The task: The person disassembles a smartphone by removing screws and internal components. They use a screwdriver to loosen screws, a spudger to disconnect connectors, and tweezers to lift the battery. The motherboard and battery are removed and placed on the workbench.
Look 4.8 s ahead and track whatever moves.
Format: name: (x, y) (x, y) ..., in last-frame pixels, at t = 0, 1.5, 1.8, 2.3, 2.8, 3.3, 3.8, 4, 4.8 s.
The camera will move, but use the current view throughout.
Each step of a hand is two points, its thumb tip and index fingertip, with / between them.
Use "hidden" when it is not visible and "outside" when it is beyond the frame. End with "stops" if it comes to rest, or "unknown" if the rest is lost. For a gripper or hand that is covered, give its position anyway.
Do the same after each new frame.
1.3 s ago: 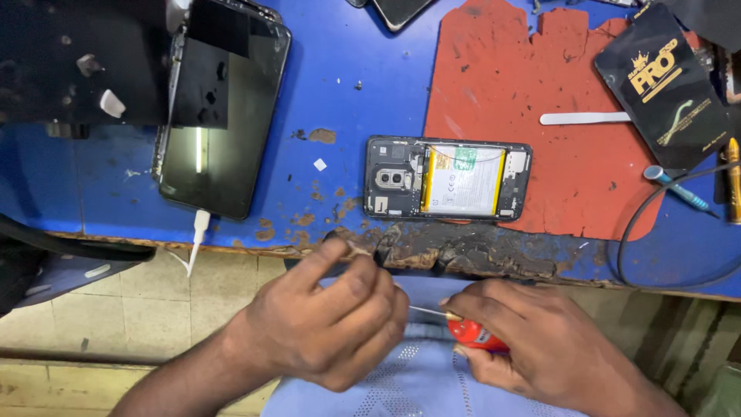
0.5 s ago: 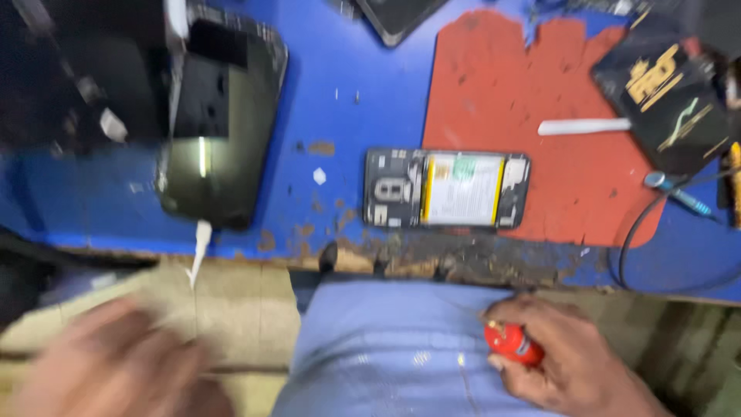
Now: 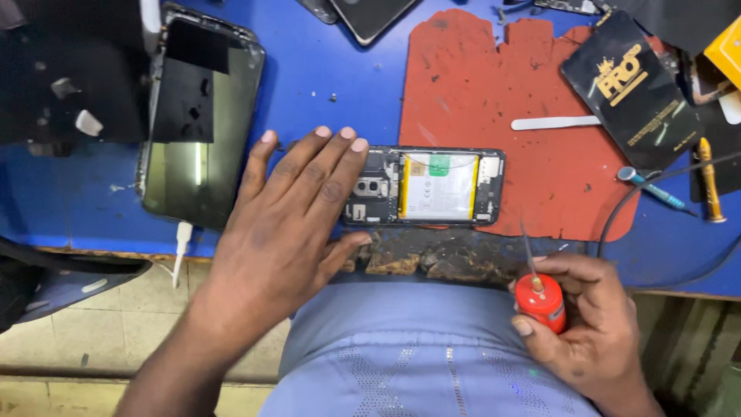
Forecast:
opened smartphone with exposed battery: (421, 186) (494, 148) (495, 147) (496, 146) (495, 148) (495, 148) (496, 148) (496, 149) (496, 158)
red bottle with needle nozzle: (542, 305) (507, 293) (508, 298) (512, 295) (514, 299) (517, 298) (518, 298) (527, 296) (538, 288)
left hand: (365, 240)/(358, 146) (445, 234)/(424, 156) (445, 233)/(426, 154) (445, 234)/(427, 154) (440, 233)/(423, 161) (440, 235)/(423, 161) (439, 234)/(424, 161) (446, 237)/(428, 161) (453, 235)/(425, 169)
right hand: (514, 317)/(546, 263) (490, 299)/(504, 248) (494, 303)/(509, 253) (496, 300)/(511, 253) (500, 306)/(514, 261) (501, 304)/(517, 259) (502, 305)/(517, 258) (506, 304)/(527, 258) (519, 287)/(539, 247)

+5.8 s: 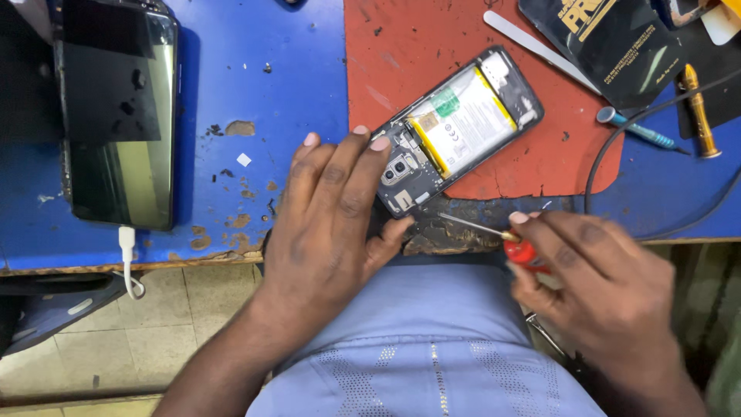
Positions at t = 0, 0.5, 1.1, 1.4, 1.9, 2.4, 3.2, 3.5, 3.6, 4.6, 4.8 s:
opened smartphone with exposed battery: (455, 131) (432, 156) (433, 163) (433, 165) (430, 165) (430, 166) (429, 167) (429, 167) (430, 168) (432, 167) (436, 168)
red bottle with needle nozzle: (529, 256) (524, 226) (528, 222) (522, 225) (509, 228) (500, 230) (497, 232) (494, 232) (493, 232) (533, 222) (583, 219)
left hand: (405, 223)/(378, 142) (374, 220)/(376, 137) (374, 225)/(380, 143) (370, 224)/(378, 139) (370, 223)/(378, 139) (367, 227)/(377, 140) (363, 226)/(378, 142) (364, 226)/(380, 142) (364, 225)/(379, 142) (363, 227)/(381, 140) (370, 225)/(380, 140)
right hand: (515, 255)/(526, 215) (517, 230)/(504, 191) (525, 222)/(511, 184) (514, 230)/(501, 187) (496, 236)/(488, 194) (490, 238)/(479, 197) (485, 238)/(477, 198) (482, 237)/(475, 199) (483, 234)/(473, 198) (515, 219)/(523, 184) (558, 224)/(575, 172)

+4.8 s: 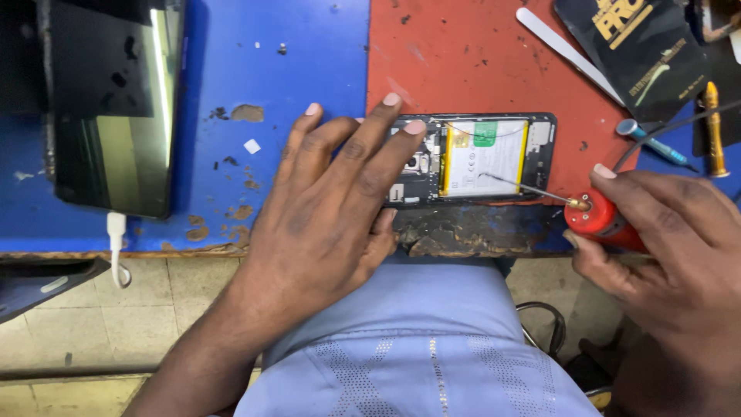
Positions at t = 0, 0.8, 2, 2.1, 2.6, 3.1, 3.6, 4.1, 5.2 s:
red bottle with needle nozzle: (604, 222) (588, 222) (598, 221) (598, 221) (604, 221) (618, 219) (635, 220) (638, 219) (609, 225)
right hand: (576, 226)/(602, 174) (578, 217)/(577, 185) (584, 216)/(587, 181) (587, 220)/(589, 180) (597, 219)/(594, 181) (615, 209)/(605, 181) (623, 204)/(622, 181) (623, 200)/(623, 180) (603, 228)/(596, 186)

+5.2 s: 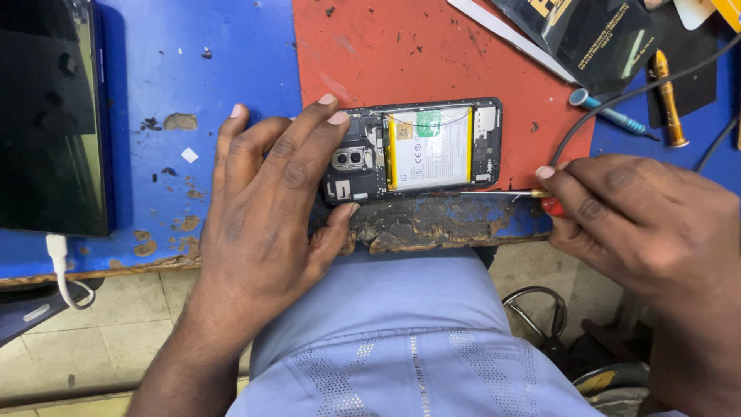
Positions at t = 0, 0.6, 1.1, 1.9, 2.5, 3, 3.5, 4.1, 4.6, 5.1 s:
opened smartphone with exposed battery: (412, 151) (411, 152) (409, 152) (426, 131) (426, 133) (425, 133) (427, 133) (427, 133) (420, 135) (395, 154)
red bottle with needle nozzle: (565, 208) (542, 211) (517, 217) (512, 243) (511, 248) (506, 248) (501, 251) (495, 253) (525, 254) (592, 252)
left hand: (347, 211)/(335, 120) (345, 214)/(336, 121) (344, 214)/(335, 120) (378, 208)/(340, 129) (376, 211)/(339, 129) (378, 211)/(337, 129) (376, 210)/(339, 129) (378, 211)/(339, 128) (371, 213)/(340, 130) (313, 175)/(298, 127)
right hand: (563, 212)/(546, 169) (537, 209)/(527, 177) (510, 214)/(508, 180) (499, 244)/(515, 199) (499, 245)/(514, 201) (494, 248)/(509, 203) (491, 249)/(503, 203) (490, 255)/(501, 214) (510, 247)/(529, 203) (555, 233)/(601, 196)

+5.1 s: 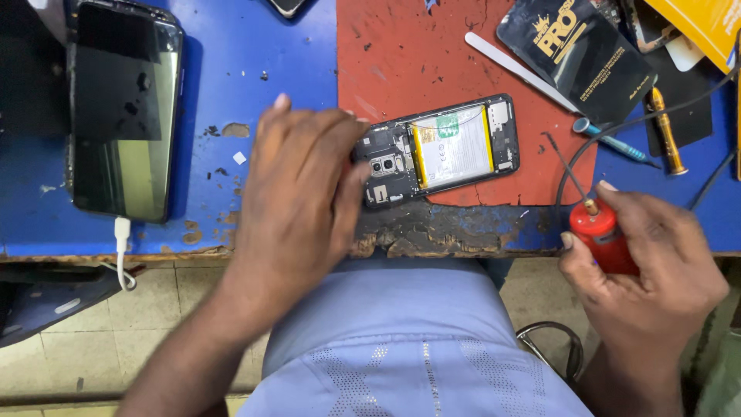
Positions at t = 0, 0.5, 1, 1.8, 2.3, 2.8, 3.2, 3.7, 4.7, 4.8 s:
opened smartphone with exposed battery: (434, 152) (436, 167) (436, 167) (436, 167) (436, 167) (431, 155) (427, 168) (433, 167) (417, 157) (417, 157)
red bottle with needle nozzle: (603, 237) (738, 227) outside hidden hidden outside stops
teal precision screwdriver: (615, 144) (615, 144) (615, 144) (694, 159) (720, 209) (485, 208) (483, 223) (495, 209) (501, 158) (493, 158)
left hand: (363, 167)/(360, 123) (376, 118)/(385, 112) (385, 93)/(376, 82) (371, 105)/(386, 87) (352, 82)/(380, 66) (319, 115)/(327, 102) (331, 134)/(329, 111) (371, 116)/(367, 106) (380, 88)/(370, 65) (381, 89)/(369, 65)
right hand: (567, 233)/(608, 198) (686, 231)/outside outside (722, 190)/(716, 169) (698, 204)/(698, 197) (461, 210)/(433, 130) (444, 214)/(433, 147) (448, 213)/(454, 135) (463, 160)/(528, 123) (455, 162)/(502, 125)

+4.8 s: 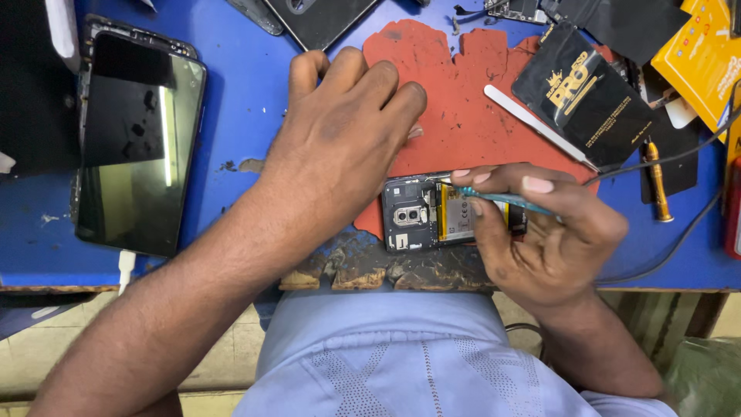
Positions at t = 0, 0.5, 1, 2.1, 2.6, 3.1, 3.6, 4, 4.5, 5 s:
teal precision screwdriver: (509, 199) (466, 189) (459, 178) (474, 182) (442, 182) (442, 174) (446, 175) (447, 176) (478, 176) (434, 188)
left hand: (413, 133)/(405, 113) (395, 153)/(416, 134) (407, 165)/(413, 158) (397, 166)/(399, 159) (397, 163)/(394, 157) (387, 133)/(385, 123) (384, 142)/(387, 136) (387, 144)/(386, 141) (396, 178)/(406, 167) (390, 125)/(397, 110)
right hand: (478, 202)/(533, 179) (464, 208)/(468, 195) (488, 184)/(477, 168) (474, 183)/(482, 152) (473, 196)/(442, 186) (466, 176)/(454, 163) (466, 175)/(459, 156) (469, 169)/(456, 157) (472, 160)/(506, 134) (441, 179)/(434, 158)

